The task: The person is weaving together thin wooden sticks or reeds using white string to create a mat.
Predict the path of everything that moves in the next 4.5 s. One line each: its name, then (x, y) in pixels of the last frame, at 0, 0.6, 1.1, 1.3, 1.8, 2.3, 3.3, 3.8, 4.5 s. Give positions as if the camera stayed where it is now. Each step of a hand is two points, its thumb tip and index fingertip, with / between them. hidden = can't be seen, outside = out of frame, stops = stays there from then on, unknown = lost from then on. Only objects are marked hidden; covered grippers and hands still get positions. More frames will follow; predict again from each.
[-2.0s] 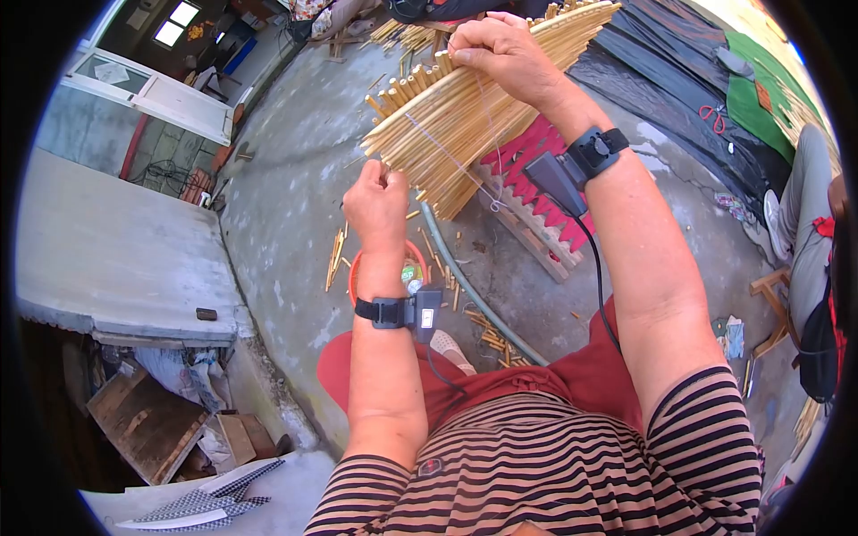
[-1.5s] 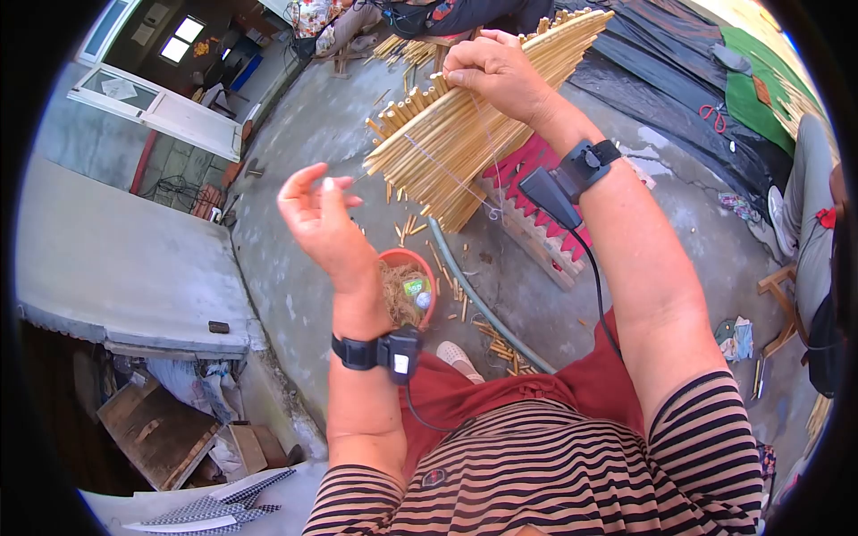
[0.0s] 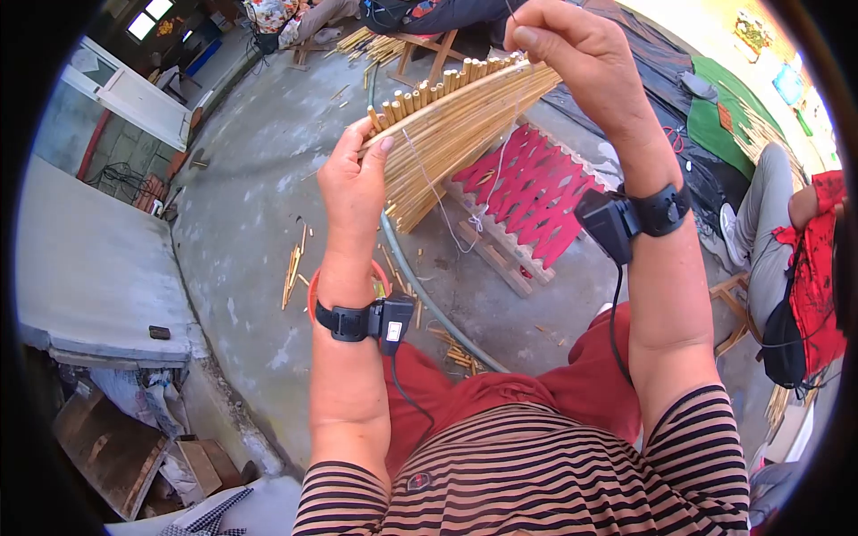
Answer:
woven reed mat: (449, 134) (458, 112) (464, 113) (472, 120) (488, 160) (494, 167) (511, 166) (500, 109) (462, 115)
metal sewing needle: (511, 12) (410, 151) hidden hidden hidden hidden hidden (523, 166) (462, 141)
white string: (463, 241) (537, 185) (538, 185) (539, 184) hidden hidden hidden (540, 156) (487, 212)
left hand: (389, 139)/(378, 114) (392, 149)/(384, 130) (415, 155)/(403, 134) (417, 160)/(408, 136) (497, 234)/(490, 194) (529, 244)/(524, 201) (529, 226)/(532, 193) (489, 161)/(476, 133) (421, 141)/(412, 122)
right hand: (516, 37)/(516, 50) (409, 158)/(404, 160) (428, 159)/(430, 162) (429, 173)/(431, 176) (552, 198)/(547, 210) (581, 212)/(578, 222) (569, 205)/(545, 204) (542, 153)/(536, 171) (510, 150)/(507, 165)

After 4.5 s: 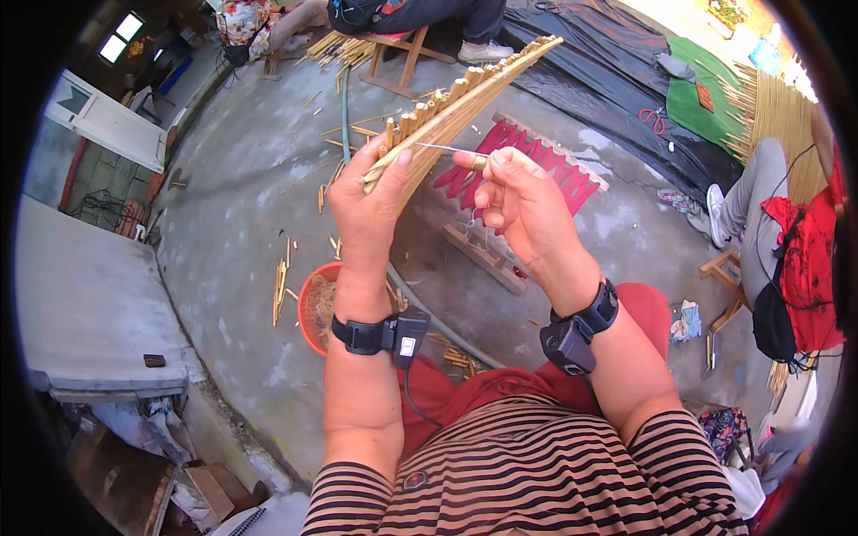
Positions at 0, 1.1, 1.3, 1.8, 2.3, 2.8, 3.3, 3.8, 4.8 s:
woven reed mat: (442, 121) (383, 125) (364, 121) (363, 109) (379, 101) (376, 101) (375, 102) (380, 102) (427, 147)
metal sewing needle: (445, 149) hidden hidden (401, 114) (347, 121) (341, 128) (341, 134) (351, 135) hidden
white string: (475, 217) (458, 233) (449, 233) (387, 182) (341, 126) (337, 119) (336, 122) (346, 124) hidden
left hand: (401, 151)/(390, 132) (332, 138)/(323, 124) (308, 139)/(304, 127) (298, 138)/(296, 125) (297, 136)/(297, 123) (297, 136)/(296, 123) (298, 136)/(299, 123) (311, 139)/(311, 127) (452, 203)/(441, 173)
right hand: (496, 155)/(494, 171) (519, 169)/(515, 168) (517, 163)/(519, 161) (419, 128)/(423, 126) (371, 136)/(357, 122) (370, 147)/(358, 138) (358, 148)/(346, 134) (370, 148)/(360, 142) (496, 213)/(486, 198)

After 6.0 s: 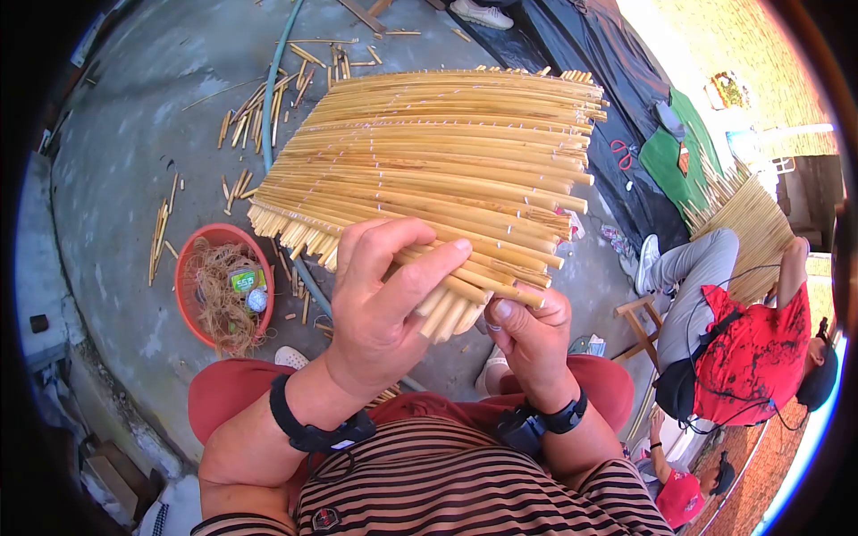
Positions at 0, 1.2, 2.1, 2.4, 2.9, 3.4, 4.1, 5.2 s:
woven reed mat: (436, 174) (496, 174) (560, 168) (490, 107) (526, 127) (531, 137) (528, 142) (529, 144)
metal sewing needle: hidden (383, 369) (438, 342) (443, 412) (425, 309) (416, 294) hidden (433, 318)
white string: hidden hidden (459, 310) (478, 336) (448, 271) (437, 266) hidden (458, 284)
left hand: (452, 291)/(458, 246) (318, 321)/(282, 255) (388, 321)/(344, 242) (249, 221)/(239, 154) (315, 242)/(288, 178) (328, 257)/(299, 201) (329, 266)/(292, 189) (336, 272)/(303, 192)
right hand: (495, 305)/(485, 282) (405, 411)/(386, 323) (487, 374)/(457, 355) (500, 431)/(473, 413) (483, 365)/(454, 316) (472, 360)/(442, 311) unknown

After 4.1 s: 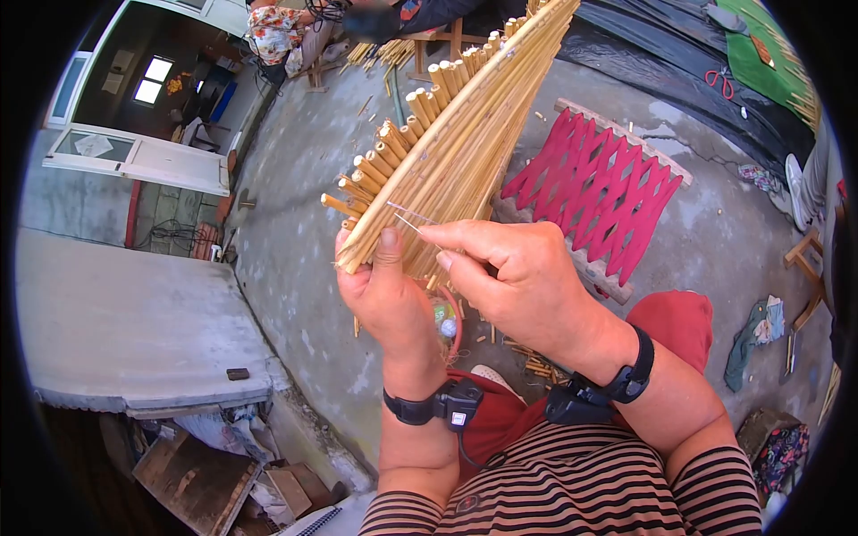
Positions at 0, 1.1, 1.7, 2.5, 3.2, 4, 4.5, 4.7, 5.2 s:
woven reed mat: (463, 145) (466, 145) (467, 159) (452, 189) (456, 185) stops
metal sewing needle: hidden (412, 228) (435, 229) hidden hidden hidden hidden hidden hidden
white string: hidden (418, 213) (435, 212) hidden hidden hidden hidden hidden hidden
left hand: (388, 226)/(375, 207) (393, 228)/(380, 208) (421, 229)/(399, 208) (500, 240)/(473, 213) (506, 244)/(477, 216) (500, 241)/(479, 208) (508, 247)/(484, 214) stops

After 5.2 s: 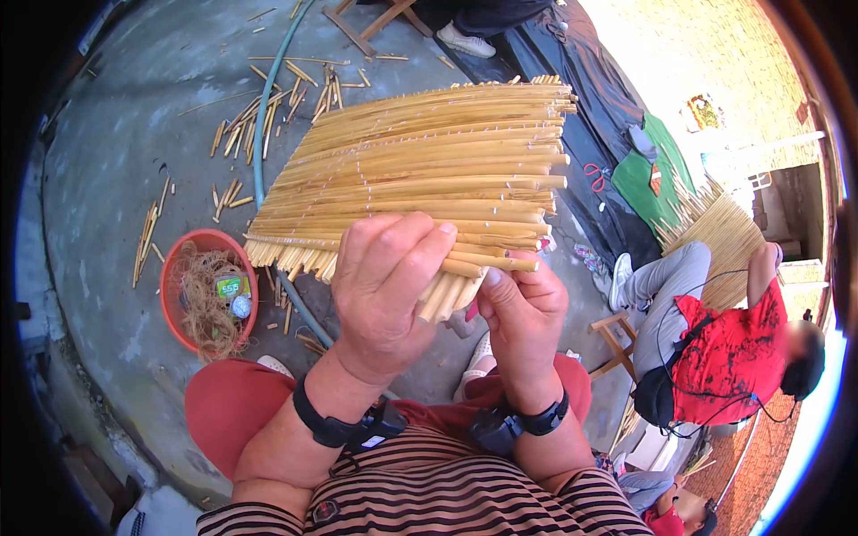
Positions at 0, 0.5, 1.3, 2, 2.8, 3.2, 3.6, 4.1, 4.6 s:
woven reed mat: (422, 174) (429, 171) (424, 169) (437, 174) (437, 167) (437, 158) (456, 121) (406, 109) (404, 111)
metal sewing needle: hidden hidden hidden hidden hidden hidden (499, 233) (355, 170) (359, 182)
white string: hidden hidden hidden hidden hidden hidden (451, 255) (371, 169) (382, 178)
left hand: (439, 267)/(449, 231) (456, 273)/(455, 227) (450, 274)/(448, 224) (449, 275)/(453, 226) (447, 275)/(450, 224) (421, 248)/(434, 206) (380, 208)/(355, 162) (324, 164)/(297, 128) (329, 167)/(301, 142)
right hand: (486, 267)/(478, 257) (469, 273)/(471, 247) (475, 278)/(468, 245) (481, 276)/(475, 245) (474, 266)/(472, 234) (469, 283)/(465, 243) (505, 257)/(502, 259) (395, 240)/(388, 203) (398, 250)/(387, 218)

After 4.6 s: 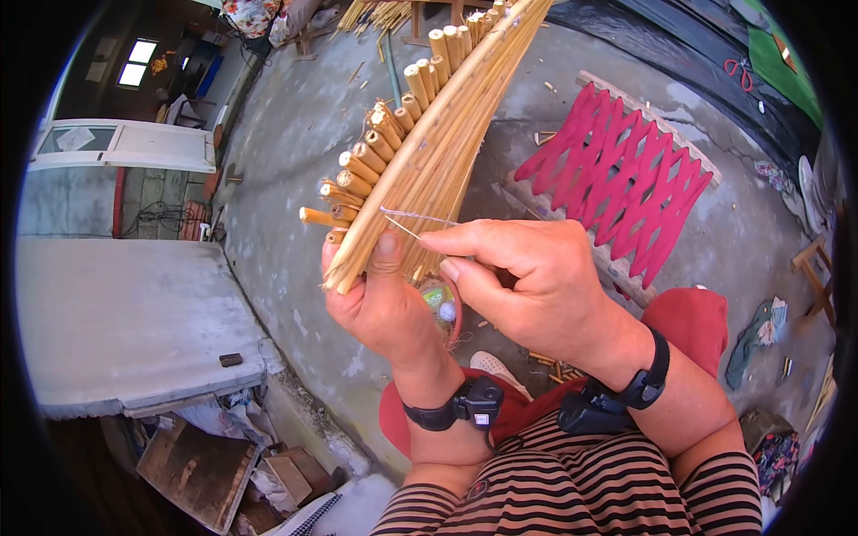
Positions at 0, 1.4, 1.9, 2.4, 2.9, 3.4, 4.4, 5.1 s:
woven reed mat: (429, 147) (433, 145) (436, 144) (505, 145) (510, 161) (506, 155) (519, 162) (516, 160)
metal sewing needle: (404, 229) (405, 234) (406, 231) (548, 249) hidden hidden hidden hidden
white string: (421, 217) (433, 218) (435, 215) (542, 279) hidden hidden hidden hidden
left hand: (388, 224)/(369, 212) (390, 226)/(371, 212) (395, 225)/(374, 211) (504, 239)/(481, 218) (572, 245)/(548, 207) (575, 230)/(547, 196) (575, 235)/(559, 194) (572, 238)/(556, 195)
right hand: (458, 265)/(439, 244) (461, 273)/(443, 252) (465, 268)/(442, 250) (567, 271)/(545, 253) (626, 254)/(615, 235) (613, 230)/(602, 213) (601, 226)/(590, 211) (606, 232)/(599, 225)

